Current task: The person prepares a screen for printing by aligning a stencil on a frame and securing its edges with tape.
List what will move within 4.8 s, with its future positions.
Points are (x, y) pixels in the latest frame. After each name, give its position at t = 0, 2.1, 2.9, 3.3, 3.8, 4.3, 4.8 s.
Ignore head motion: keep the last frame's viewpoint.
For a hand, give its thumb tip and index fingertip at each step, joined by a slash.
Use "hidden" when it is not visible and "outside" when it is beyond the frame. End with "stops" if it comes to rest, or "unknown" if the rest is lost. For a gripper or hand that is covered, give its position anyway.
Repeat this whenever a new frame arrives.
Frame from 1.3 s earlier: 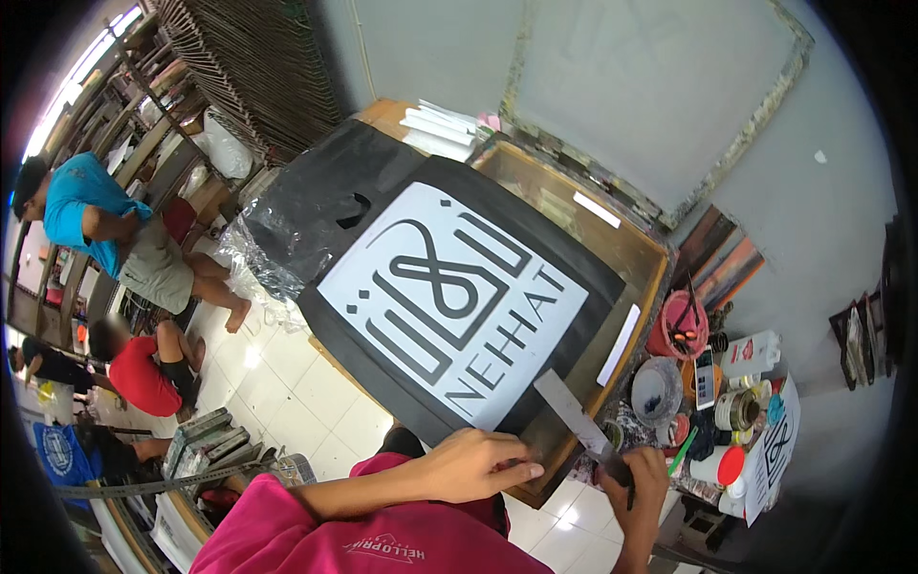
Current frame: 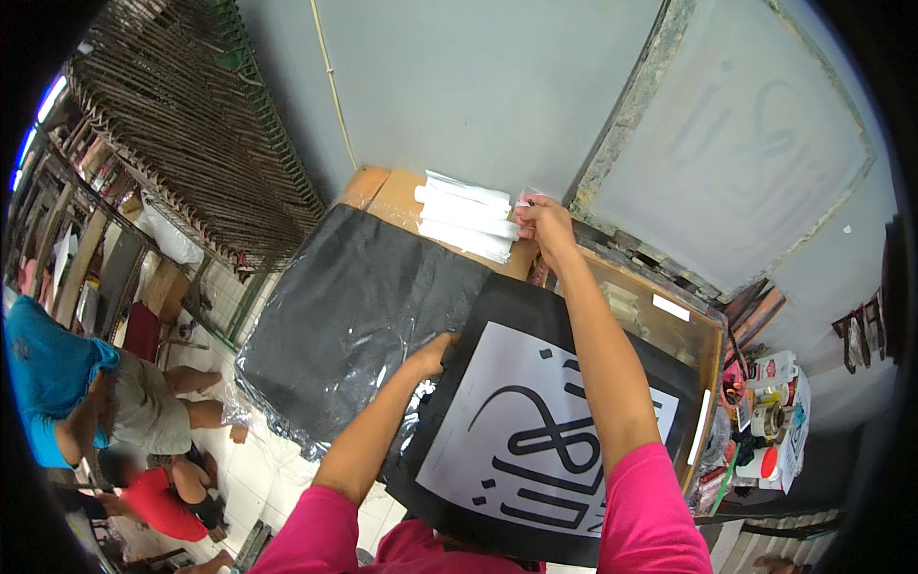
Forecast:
black tote bag with NEHHAT design sheet: (542, 433) (580, 414) (590, 407) (590, 402) (598, 391) (606, 405) (597, 398)
left hand: (467, 359)/(471, 344) (583, 331)/(592, 282) (528, 459)/(521, 419) (527, 449)/(521, 406) (532, 437)/(532, 398) (523, 517)/(531, 480) (516, 528)/(515, 491)
right hand: (526, 199)/(521, 197) (636, 499)/(646, 494) (626, 491)/(644, 466) (628, 484)/(649, 460) (629, 477)/(652, 458) (623, 524)/(642, 505) (588, 535)/(614, 511)

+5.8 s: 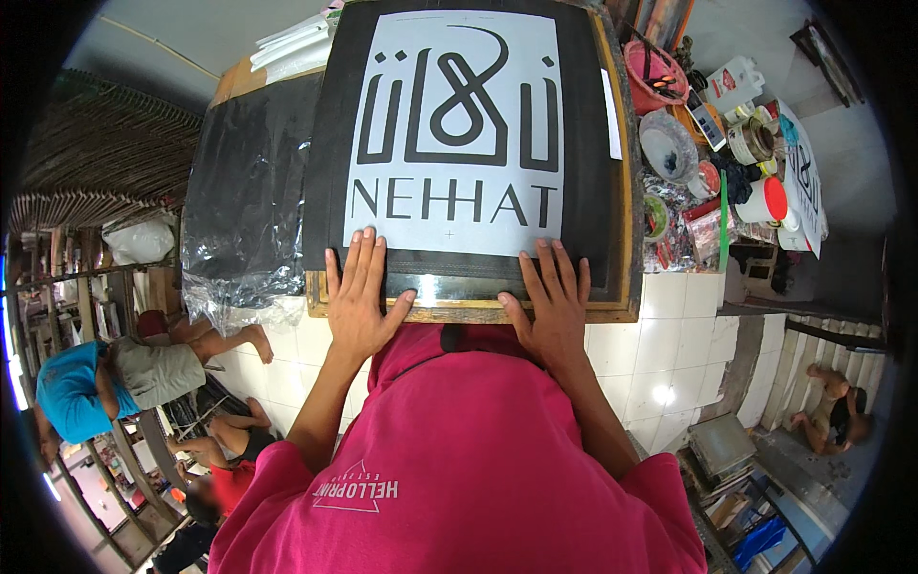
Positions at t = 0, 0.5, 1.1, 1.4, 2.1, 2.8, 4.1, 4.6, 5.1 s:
right hand: (505, 296)/(524, 256) (504, 296)/(522, 256) (504, 296)/(521, 258) (504, 296)/(522, 257) (517, 300)/(531, 261) (522, 305)/(537, 263) (522, 305)/(536, 263) (523, 305)/(537, 263) (518, 296)/(532, 260)

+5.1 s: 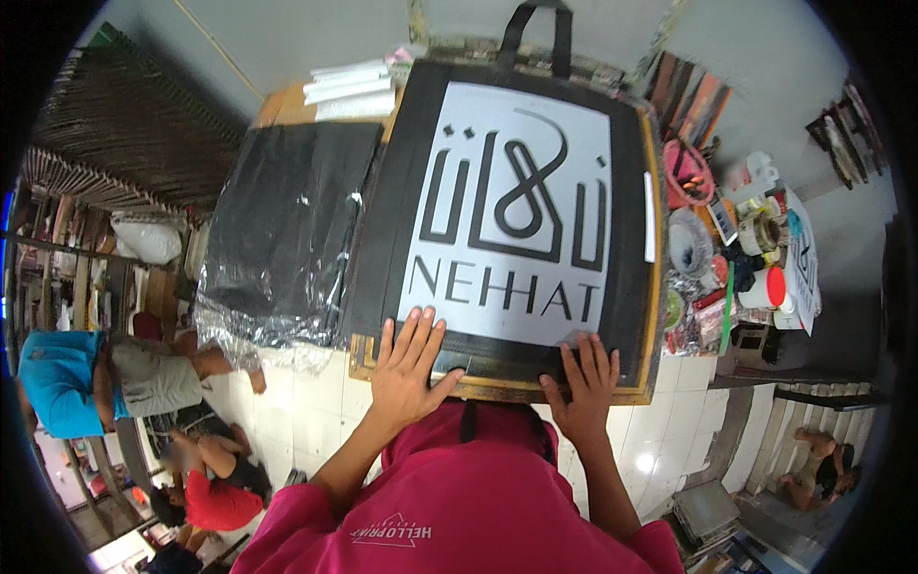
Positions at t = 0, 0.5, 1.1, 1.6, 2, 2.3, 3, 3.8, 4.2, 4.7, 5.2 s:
roll of clear tape with green core: (671, 309) (671, 309) (671, 309) (671, 309) (671, 309) (671, 309) (671, 309) (671, 309) (671, 309) (678, 306) (693, 356)
left hand: (459, 371)/(440, 322) (451, 357)/(440, 319) (450, 355)/(438, 319) (451, 355)/(439, 319) (446, 345)/(440, 318) (447, 331)/(443, 320) (452, 344)/(439, 350) (536, 380)/(524, 376) (546, 382)/(534, 378) (626, 371)/(623, 360) (644, 375)/(671, 326)
right hand: (547, 379)/(564, 347) (559, 361)/(566, 343) (557, 363)/(566, 343) (557, 363)/(566, 341) (558, 358)/(567, 342) (564, 350)/(573, 340) (663, 346)/(663, 339) (651, 333)/(660, 329) (654, 331)/(659, 326) (667, 323)/(671, 315) (724, 339)/(712, 328)

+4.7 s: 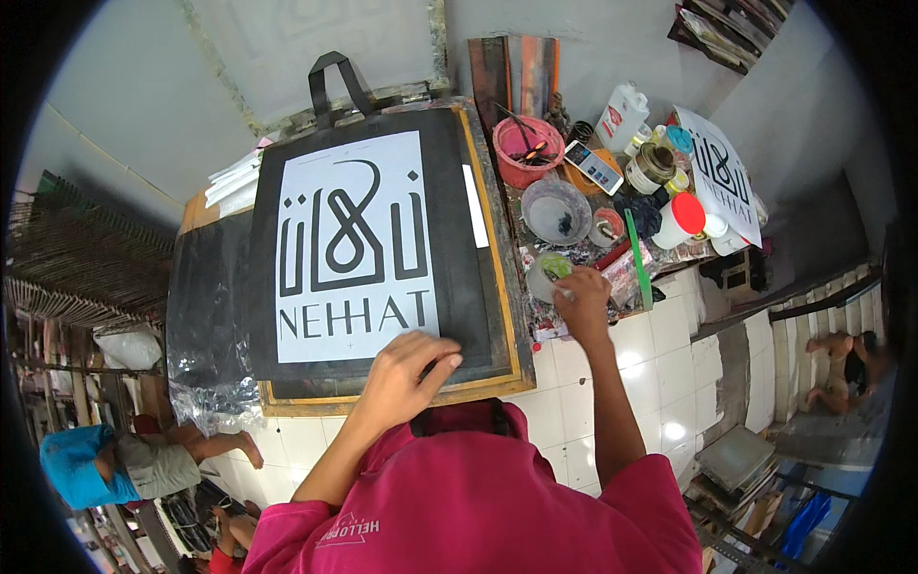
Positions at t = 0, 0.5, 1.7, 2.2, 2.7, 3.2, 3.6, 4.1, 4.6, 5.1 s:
roll of clear tape with green core: (549, 277) (446, 328) (403, 435) (481, 450) (498, 447) stops
flat-bladed knife with dark handle: hidden hidden (522, 316) (542, 300) (556, 290) (565, 282) (582, 300) (540, 404) (538, 400) (565, 397)
left hand: (458, 360)/(455, 350) (445, 360)/(437, 304) (416, 446)/(414, 443) (496, 436)/(480, 411) (510, 431)/(497, 412) (509, 432)/(497, 410) (510, 432)/(497, 411) (507, 430)/(495, 411) (507, 429)/(496, 410) (501, 434)/(493, 416)
right hand: (556, 297)/(558, 288) (540, 296)/(525, 289) (458, 413)/(463, 412) (496, 387)/(502, 381) (497, 384)/(503, 375) (559, 282)/(568, 269) (574, 315)/(578, 305) (563, 408)/(558, 395) (565, 405)/(559, 394) (587, 399)/(583, 389)

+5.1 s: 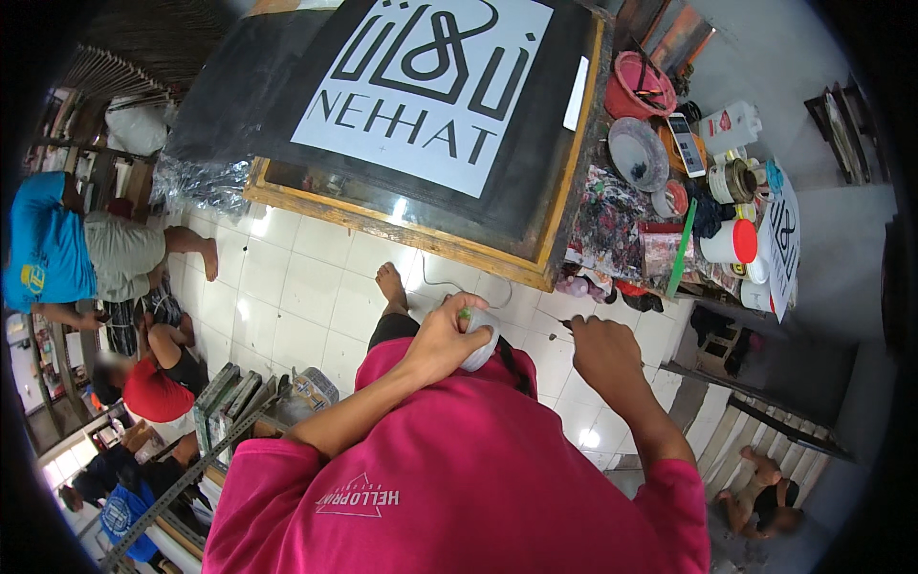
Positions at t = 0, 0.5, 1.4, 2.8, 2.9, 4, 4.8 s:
roll of clear tape with green core: (476, 337) (449, 315) (454, 319) (444, 308) (445, 307) (428, 301) (427, 295)
flat-bladed knife with dark handle: (565, 324) (588, 287) (488, 226) (547, 335) (548, 335) (449, 213) (480, 286)
left hand: (483, 328)/(482, 305) (458, 302)/(460, 282) (465, 300)/(460, 285) (459, 299)/(454, 294) (457, 298)/(451, 294) (434, 281)/(428, 268) (434, 281)/(427, 272)
right hand: (583, 338)/(583, 327) (571, 309)/(577, 303) (472, 255)/(505, 227) (550, 350)/(568, 342) (550, 351)/(571, 343) (434, 243)/(468, 217) (485, 299)/(503, 287)

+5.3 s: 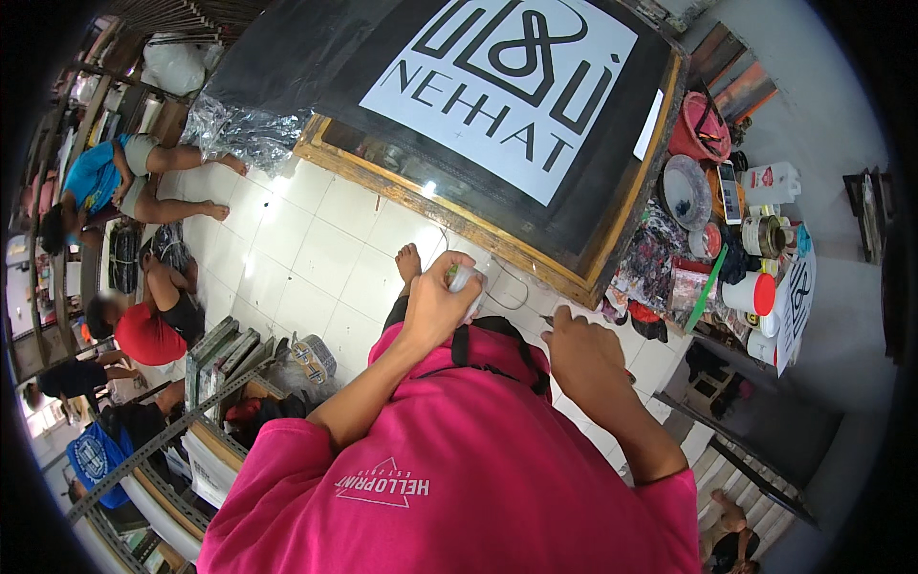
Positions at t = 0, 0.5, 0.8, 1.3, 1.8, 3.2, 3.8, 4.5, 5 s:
roll of clear tape with green core: (465, 287) (438, 264) (439, 268) (441, 267) (444, 273) (432, 265) (438, 326) (584, 325) (590, 301)
flat-bladed knife with dark handle: (549, 320) (522, 221) (465, 212) (469, 212) (476, 203) (529, 322) (639, 316) (651, 246) (735, 129)
left hand: (480, 279)/(473, 271) (433, 253)/(443, 231) (434, 262)/(440, 231) (443, 254)/(437, 234) (442, 254)/(439, 242) (442, 262)/(434, 245) (444, 328)/(455, 290) (576, 344)/(606, 297) (579, 323)/(604, 262)
right hand: (548, 340)/(565, 330) (499, 251)/(517, 246) (453, 240)/(473, 240) (455, 227)/(477, 217) (464, 217)/(483, 195) (527, 340)/(545, 327) (642, 307)/(637, 305) (642, 245)/(643, 230) (741, 129)/(757, 127)

